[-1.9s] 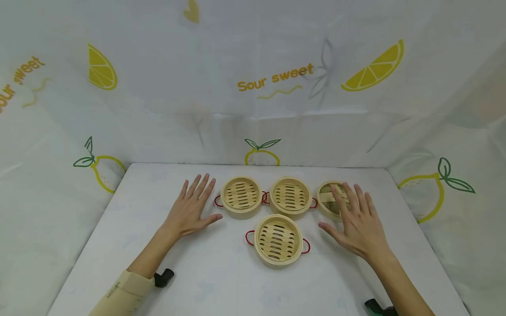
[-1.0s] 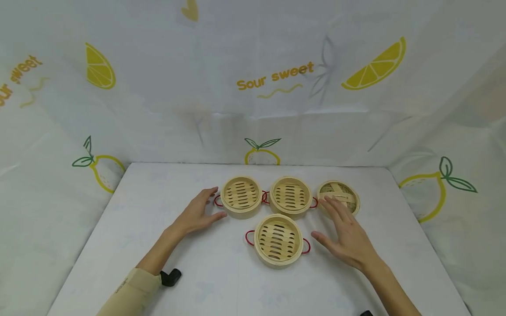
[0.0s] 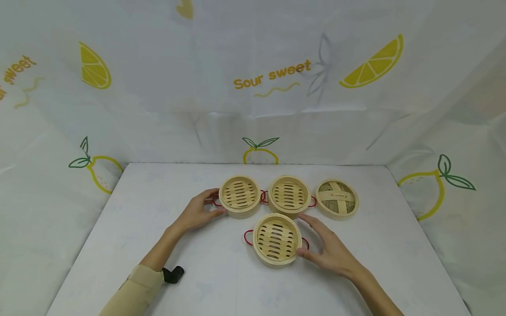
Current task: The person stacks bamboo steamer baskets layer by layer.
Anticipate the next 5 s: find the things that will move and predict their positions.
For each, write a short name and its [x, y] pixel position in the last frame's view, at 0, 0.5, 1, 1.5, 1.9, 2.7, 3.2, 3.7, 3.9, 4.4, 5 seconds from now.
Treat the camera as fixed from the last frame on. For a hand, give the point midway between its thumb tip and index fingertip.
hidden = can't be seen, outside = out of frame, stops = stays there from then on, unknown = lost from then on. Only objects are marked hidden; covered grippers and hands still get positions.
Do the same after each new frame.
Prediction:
bamboo steamer basket with red handles: [277, 240] [277, 240] [277, 240] [277, 240] [277, 241] [276, 240] [275, 234] [273, 228] [272, 225] [268, 220] [264, 214]
right hand: [303, 233] [296, 239] [290, 242] [287, 242] [286, 243] [286, 242] [286, 237] [284, 231] [284, 228] [281, 223] [275, 216]

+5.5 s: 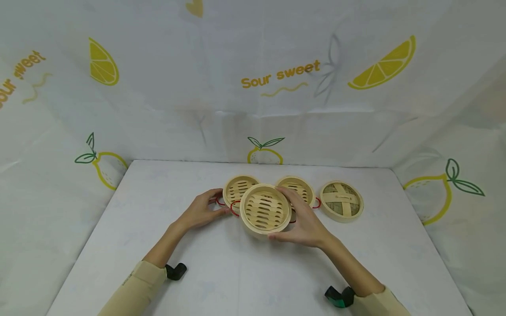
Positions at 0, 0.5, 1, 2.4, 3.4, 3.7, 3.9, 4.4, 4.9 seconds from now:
bamboo steamer basket with red handles: [265, 210] [261, 206] [255, 205] [249, 198] [246, 194] [245, 193] [245, 192] [244, 190] [243, 188]
right hand: [278, 212] [273, 209] [267, 207] [259, 200] unknown

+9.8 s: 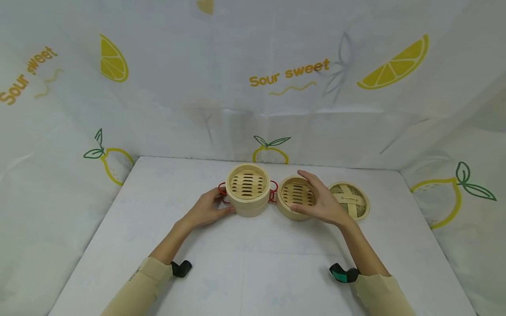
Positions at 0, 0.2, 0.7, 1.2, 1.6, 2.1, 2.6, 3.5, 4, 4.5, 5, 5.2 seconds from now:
bamboo steamer basket with red handles: [297, 197] [297, 197] [299, 197] [298, 197] [298, 197] [298, 197] [297, 196] [299, 197] [302, 196] [304, 195] [307, 193] [308, 192]
right hand: [300, 190] [302, 191] [306, 194] [307, 195] [306, 196] [305, 196] [304, 195] [305, 196] [310, 195] [312, 194] [315, 193] [317, 192]

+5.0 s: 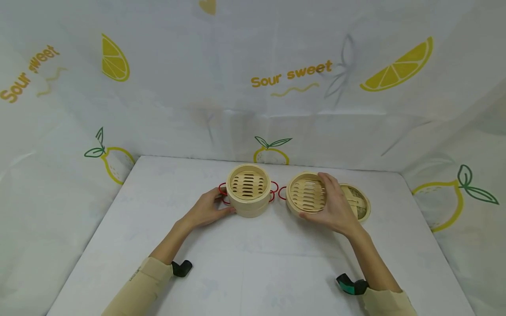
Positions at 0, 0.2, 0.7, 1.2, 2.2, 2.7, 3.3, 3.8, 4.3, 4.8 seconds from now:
bamboo steamer basket with red handles: [308, 195] [309, 194] [310, 190] [310, 187] [299, 185] [292, 184] [288, 185] [283, 185] [276, 183] [269, 182]
right hand: [316, 194] [317, 194] [319, 191] [318, 187] [307, 186] [300, 186] [297, 188] [292, 186] [285, 184] [278, 183]

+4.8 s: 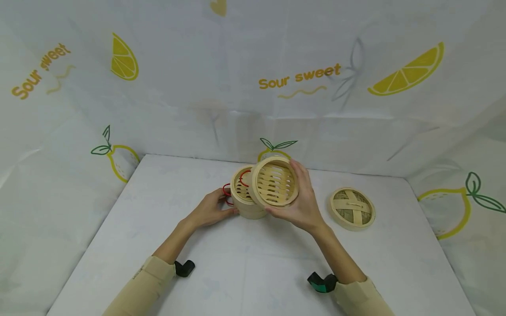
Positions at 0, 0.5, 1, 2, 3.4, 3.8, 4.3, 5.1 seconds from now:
bamboo steamer basket with red handles: [274, 183] [267, 181] [262, 178] [257, 177] stops
right hand: [283, 185] [276, 181] [270, 180] [264, 177] [260, 176] stops

